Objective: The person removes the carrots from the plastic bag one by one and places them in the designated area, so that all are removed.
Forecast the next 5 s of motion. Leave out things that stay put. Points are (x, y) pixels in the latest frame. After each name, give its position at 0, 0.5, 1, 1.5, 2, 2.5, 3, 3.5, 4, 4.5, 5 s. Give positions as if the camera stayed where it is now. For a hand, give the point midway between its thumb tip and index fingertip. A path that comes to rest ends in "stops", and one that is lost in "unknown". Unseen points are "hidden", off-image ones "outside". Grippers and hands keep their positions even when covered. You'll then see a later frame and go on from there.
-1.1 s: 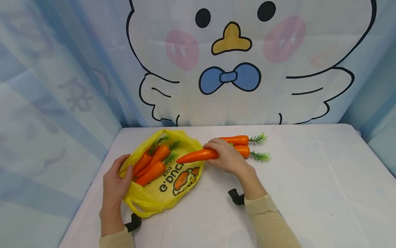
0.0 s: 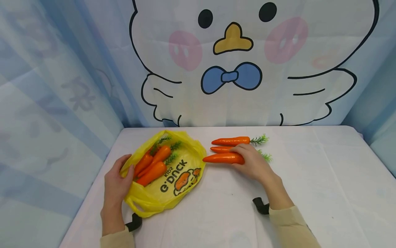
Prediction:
right hand: (231, 158) (236, 158) (236, 159) (236, 160) (237, 158) (237, 159) (237, 156) (232, 153) (223, 152) (213, 151) (202, 151)

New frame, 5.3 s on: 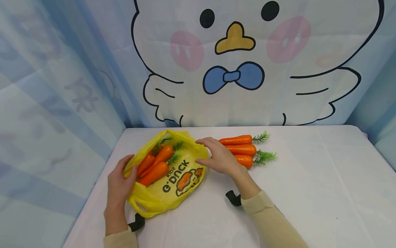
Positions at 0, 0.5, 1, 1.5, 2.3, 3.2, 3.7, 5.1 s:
orange toy carrot with green leaves: (154, 174) (154, 174) (154, 174) (154, 174) (153, 176) (154, 180) (156, 181) (164, 173)
right hand: (197, 151) (184, 153) (171, 158) (160, 164) (156, 173) (157, 176) (162, 177) (173, 169)

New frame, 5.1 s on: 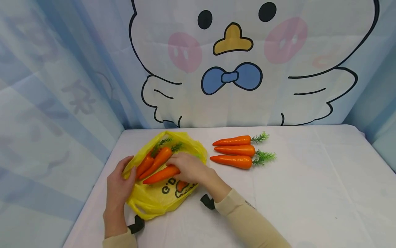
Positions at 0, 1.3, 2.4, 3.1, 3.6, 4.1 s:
orange toy carrot with green leaves: (163, 174) (203, 155) (227, 165) (229, 168) stops
right hand: (171, 170) (209, 155) (233, 165) (234, 168) (235, 171) (234, 171)

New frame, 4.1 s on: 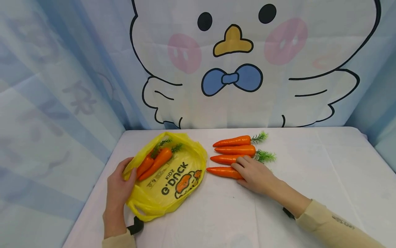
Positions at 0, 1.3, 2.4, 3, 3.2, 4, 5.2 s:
right hand: (234, 173) (239, 173) (229, 166) (213, 159) (207, 157) (181, 155) (166, 158)

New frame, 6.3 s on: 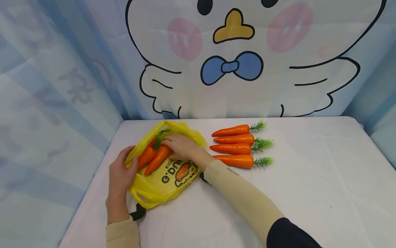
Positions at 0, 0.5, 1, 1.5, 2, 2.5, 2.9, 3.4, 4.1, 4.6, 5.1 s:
orange toy carrot with green leaves: (160, 158) (162, 160) (163, 160) (163, 160) (167, 158) (179, 153) (195, 146) (221, 141) (252, 135) (269, 133) (278, 133)
right hand: (166, 149) (169, 154) (170, 156) (171, 156) (176, 154) (188, 151) (204, 145) (228, 140) (259, 136) (275, 134) (283, 133)

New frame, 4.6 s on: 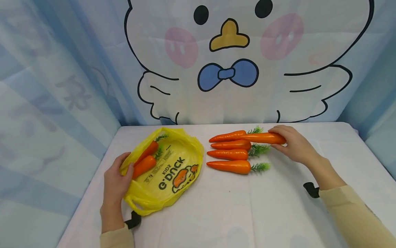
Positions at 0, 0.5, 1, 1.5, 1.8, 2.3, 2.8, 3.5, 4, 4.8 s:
orange toy carrot with green leaves: (265, 138) (274, 138) (277, 138) stops
right hand: (272, 139) (279, 138) (282, 138) (283, 138) (283, 138) (284, 137) (282, 136) (267, 134) (252, 134) (233, 133)

